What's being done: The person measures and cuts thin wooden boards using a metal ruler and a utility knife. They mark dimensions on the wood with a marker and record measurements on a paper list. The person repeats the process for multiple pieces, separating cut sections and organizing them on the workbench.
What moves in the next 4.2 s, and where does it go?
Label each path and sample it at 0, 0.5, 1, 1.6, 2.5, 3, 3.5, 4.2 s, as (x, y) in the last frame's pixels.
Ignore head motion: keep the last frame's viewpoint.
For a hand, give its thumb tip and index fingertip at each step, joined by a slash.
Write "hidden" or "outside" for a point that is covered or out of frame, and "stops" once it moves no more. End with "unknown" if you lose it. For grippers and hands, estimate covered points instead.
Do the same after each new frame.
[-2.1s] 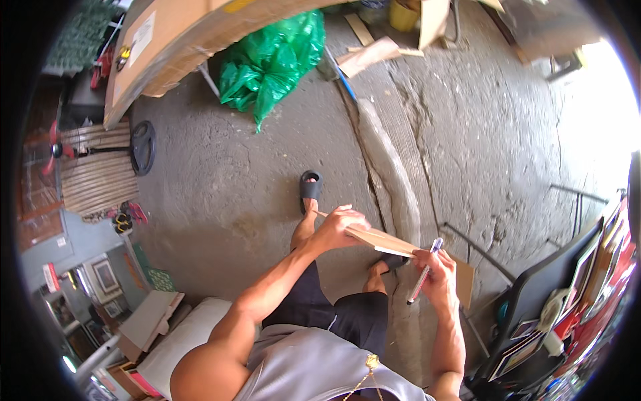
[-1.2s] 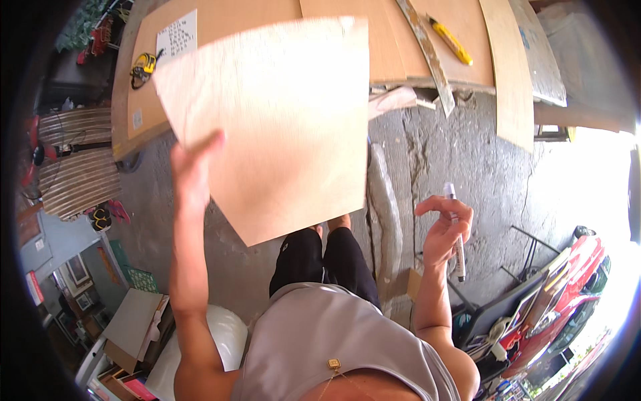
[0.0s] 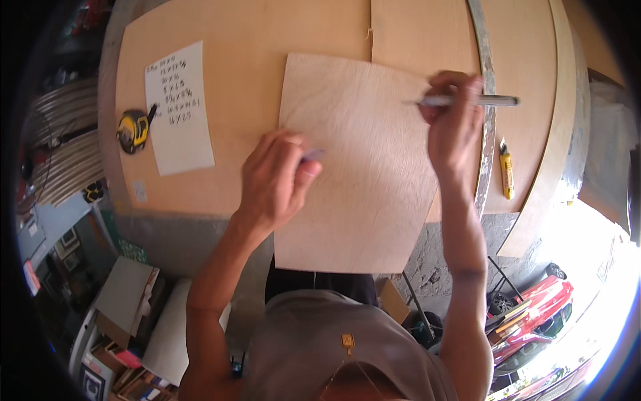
rectangular plywood panel: (353, 160) (348, 155) (347, 150) (341, 151) stops
white long-nib marker: (469, 100) (424, 94) (416, 91) (411, 87) (408, 83) (408, 85) (412, 89) (417, 91)
translucent marker cap: (311, 156) (329, 150) (328, 156) (324, 159) (323, 161) (321, 160) stops
left hand: (315, 163)/(292, 168) (331, 155)/(307, 152) (330, 158)/(306, 154) (329, 161)/(304, 159) (327, 164)/(301, 161) stops
right hand: (477, 79)/(441, 91) (387, 75)/(405, 84) (381, 80)/(386, 79) (383, 84)/(371, 78) (385, 82)/(376, 77) (384, 83)/(373, 78) (387, 85)/(376, 78) (396, 84)/(384, 85)

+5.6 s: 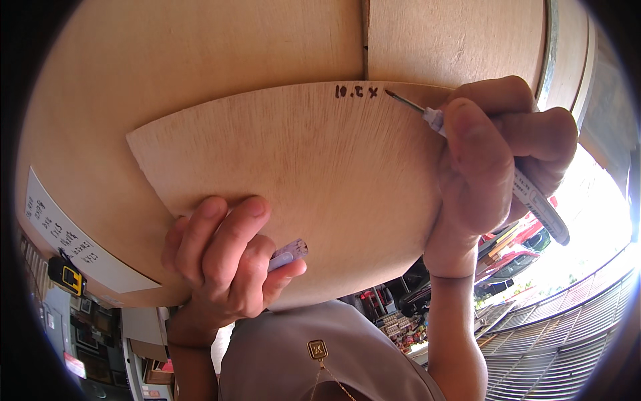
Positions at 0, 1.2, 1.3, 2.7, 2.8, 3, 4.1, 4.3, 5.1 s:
rectangular plywood panel: (311, 185) (409, 175) (410, 173) (313, 179) (314, 178) (312, 178) (306, 181) (305, 183) (311, 179)
white long-nib marker: (506, 173) (555, 139) (556, 137) (503, 165) (505, 165) (508, 167) stops
translucent marker cap: (288, 255) (392, 224) (392, 222) (286, 249) (287, 249) (285, 250) (279, 254) (279, 255) (278, 242)
left hand: (306, 267)/(253, 250) (374, 242)/(350, 215) (378, 240)/(356, 209) (303, 260)/(254, 246) (304, 259)/(255, 245) (301, 260)/(252, 246) (294, 267)/(241, 250) (297, 270)/(242, 252) (294, 254)/(251, 238)
right hand: (448, 111)/(430, 129) (541, 95)/(546, 136) (542, 94)/(547, 134) (446, 101)/(442, 129) (448, 102)/(442, 129) (451, 94)/(434, 115) (443, 106)/(432, 116) (438, 116)/(431, 126) (453, 107)/(450, 132)

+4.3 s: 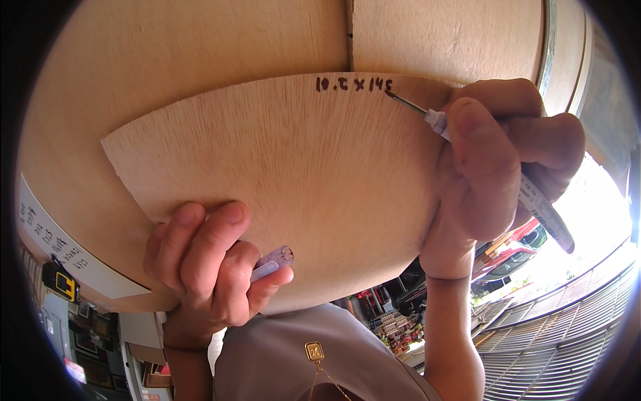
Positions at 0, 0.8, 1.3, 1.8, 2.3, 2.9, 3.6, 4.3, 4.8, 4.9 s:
rectangular plywood panel: (301, 185) (306, 181) (327, 204) (345, 223) (345, 223) (345, 223) (345, 223) (349, 229) (383, 249) (381, 247)
white long-nib marker: (515, 176) (515, 173) (520, 110) (496, 325) (470, 325) (424, 320) (346, 326) (265, 296) (313, 239) (321, 248)
translucent marker cap: (273, 263) (273, 249) (273, 221) (345, 311) (369, 320) (377, 340) (308, 327) (268, 314) hidden hidden
left hand: (293, 278)/(235, 259) (289, 262)/(244, 245) (289, 231)/(248, 222) (351, 319)/(335, 307) (377, 324)/(369, 315) (395, 327)/(393, 317) (336, 339)/(334, 326) (262, 304)/(268, 308) (314, 248)/(307, 238) (322, 256)/(316, 248)
right hand: (443, 114)/(439, 125) (458, 105)/(457, 131) (469, 43)/(480, 75) (480, 332)/(479, 324) (444, 334)/(451, 328) (401, 349)/(395, 325) (352, 321)/(356, 314) (464, 247)/(497, 201) (389, 275)/(390, 274) (387, 264)/(387, 263)

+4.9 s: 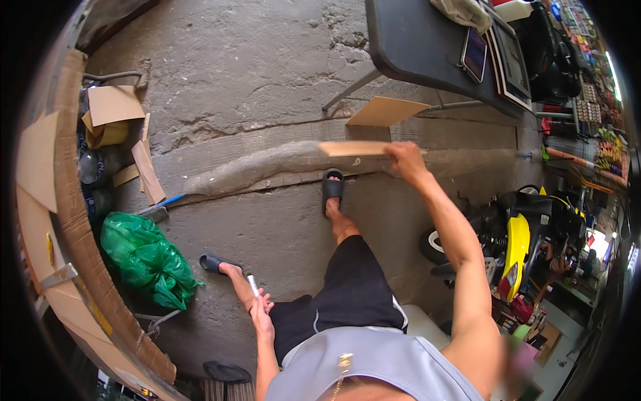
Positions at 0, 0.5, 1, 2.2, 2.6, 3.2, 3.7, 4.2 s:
rectangular plywood panel: (366, 149) (386, 112) (381, 117) stops
white long-nib marker: (254, 289) (282, 270) (251, 277) (111, 355) (114, 360) (115, 362) (115, 369) (137, 382)
left hand: (256, 296)/(261, 290) (287, 274)/(294, 283) (259, 289)/(267, 282) (145, 381)/(151, 392) (147, 380)/(153, 393) (146, 378)/(150, 387) (144, 382)/(147, 389) (145, 384)/(146, 388)
right hand: (390, 154)/(386, 153) (414, 107)/(410, 97) (234, 261)/(257, 286) (116, 358)/(114, 357) (119, 362)/(116, 361) (119, 362)/(116, 362) (116, 369)/(113, 364) (140, 381)/(136, 379)

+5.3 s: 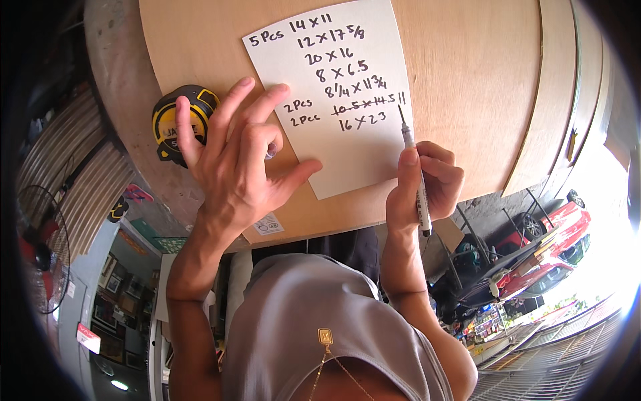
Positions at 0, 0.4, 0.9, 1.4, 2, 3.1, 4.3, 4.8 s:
white long-nib marker: (417, 180) (428, 240) (462, 256) (448, 284) hidden (248, 140) stops
translucent marker cap: (270, 152) (311, 201) (376, 246) (402, 288) hidden (242, 178) stops
long plywood strip: (601, 97) (601, 97) (601, 97) (601, 97) (601, 97) (601, 97) (601, 97) (586, 89)
left hand: (312, 153)/(269, 147) (329, 181)/(304, 205) (393, 236)/(379, 249) (432, 290)/(423, 285) (341, 227)/(340, 220) unknown
right hand: (406, 149)/(419, 162) (421, 233)/(426, 229) (435, 253)/(448, 251) (450, 298)/(458, 281) (428, 237)/(441, 210) (526, 196)/(528, 195) (543, 167)/(542, 165) (551, 165)/(546, 179)

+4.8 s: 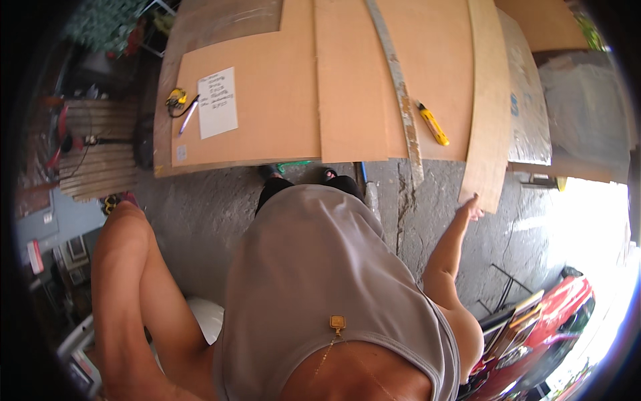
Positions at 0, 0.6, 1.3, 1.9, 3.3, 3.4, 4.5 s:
yellow and black tape measure: (176, 100) (176, 100) (178, 102) (192, 147) (344, 195) (342, 195) (241, 120)
long plywood strip: (490, 100) (481, 90) (362, 78) (341, 110) stops
left hand: outside outside/(120, 399) (186, 110)/(174, 91) (175, 153)/(200, 123) (266, 124)/(264, 116) (269, 124)/(267, 116) (244, 117)/(256, 116)
right hand: (474, 192)/(479, 213) (468, 170)/(470, 165) (302, 163)/(302, 158) (197, 165)/(206, 124) (333, 200)/(343, 186) (334, 200)/(344, 187) (294, 227)/(295, 220)

